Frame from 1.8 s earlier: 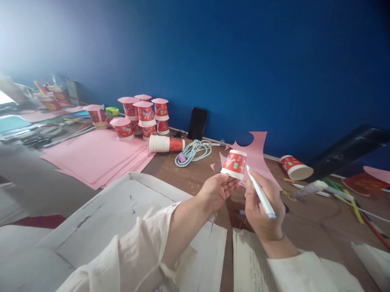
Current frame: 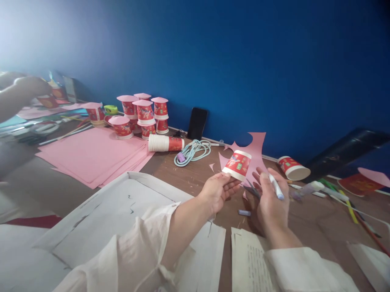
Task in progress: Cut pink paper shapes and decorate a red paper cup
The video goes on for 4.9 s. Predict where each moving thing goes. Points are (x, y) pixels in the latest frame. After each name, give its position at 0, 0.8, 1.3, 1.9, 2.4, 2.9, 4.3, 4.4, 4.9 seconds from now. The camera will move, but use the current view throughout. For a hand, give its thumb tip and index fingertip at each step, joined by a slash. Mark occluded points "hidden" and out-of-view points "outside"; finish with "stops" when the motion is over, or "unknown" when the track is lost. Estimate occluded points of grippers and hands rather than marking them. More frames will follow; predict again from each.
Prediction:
red patterned paper cup: (238, 165) (243, 170) (235, 167) stops
white marker with pale blue end: (276, 187) (275, 183) (261, 193) (261, 194) (260, 194) (272, 198) (258, 191) stops
left hand: (230, 173)/(235, 173) (241, 181)/(244, 178) (237, 177)/(237, 174) stops
right hand: (263, 174)/(267, 168) (260, 174)/(258, 166) (245, 186)/(245, 175) (245, 186)/(244, 177) (245, 186)/(244, 176) (258, 187)/(265, 174) (244, 184)/(243, 174) stops

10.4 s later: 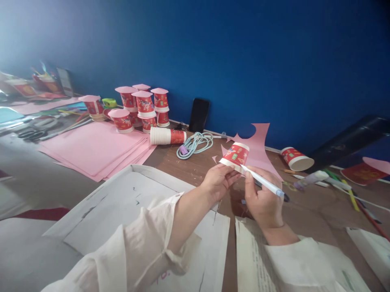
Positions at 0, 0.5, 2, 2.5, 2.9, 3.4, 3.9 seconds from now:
white marker with pale blue end: (263, 181) (263, 181) (261, 180) (260, 179) (259, 179) (276, 181) (270, 180)
right hand: (248, 174)/(247, 168) (248, 174)/(248, 168) (246, 174)/(245, 167) (245, 174)/(243, 170) (243, 175)/(242, 170) (264, 169)/(263, 164) (251, 167)/(253, 167)

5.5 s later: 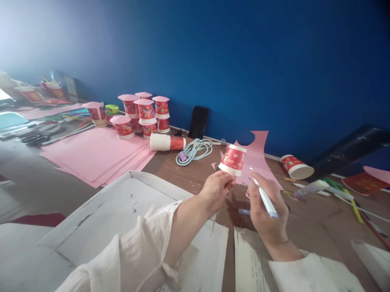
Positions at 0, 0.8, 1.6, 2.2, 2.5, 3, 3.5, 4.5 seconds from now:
red patterned paper cup: (233, 160) (265, 175) (237, 169) (240, 174) stops
white marker with pale blue end: (264, 196) hidden (287, 183) (281, 195) (278, 193) (279, 192) (277, 193) (274, 193)
left hand: (237, 174)/(233, 175) (271, 194)/(271, 184) (232, 164)/(238, 165) (242, 169)/(245, 169) (243, 170)/(248, 170) stops
right hand: (249, 186)/(250, 172) (292, 171)/(255, 165) (279, 176)/(273, 164) (265, 183)/(267, 178) (264, 182)/(265, 179) (264, 182)/(265, 179) (265, 182)/(265, 180) (261, 183)/(261, 181)

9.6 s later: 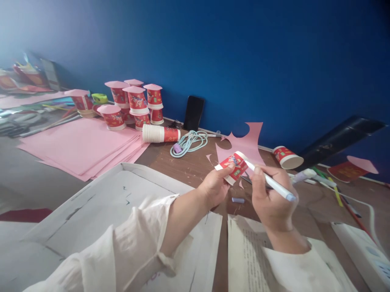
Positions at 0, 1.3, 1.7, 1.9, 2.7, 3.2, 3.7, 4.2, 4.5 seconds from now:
white marker with pale blue end: (270, 181) (270, 183) (269, 182) (268, 182) (262, 184) stops
left hand: (235, 164)/(238, 163) (229, 161)/(233, 160) stops
right hand: (256, 171)/(257, 169) (256, 172)/(256, 173) (255, 172)/(255, 171) (254, 172)/(255, 171) (249, 174)/(249, 174) (248, 174)/(248, 176) (246, 173)/(246, 171) (246, 173)/(246, 172) (248, 174)/(248, 173)

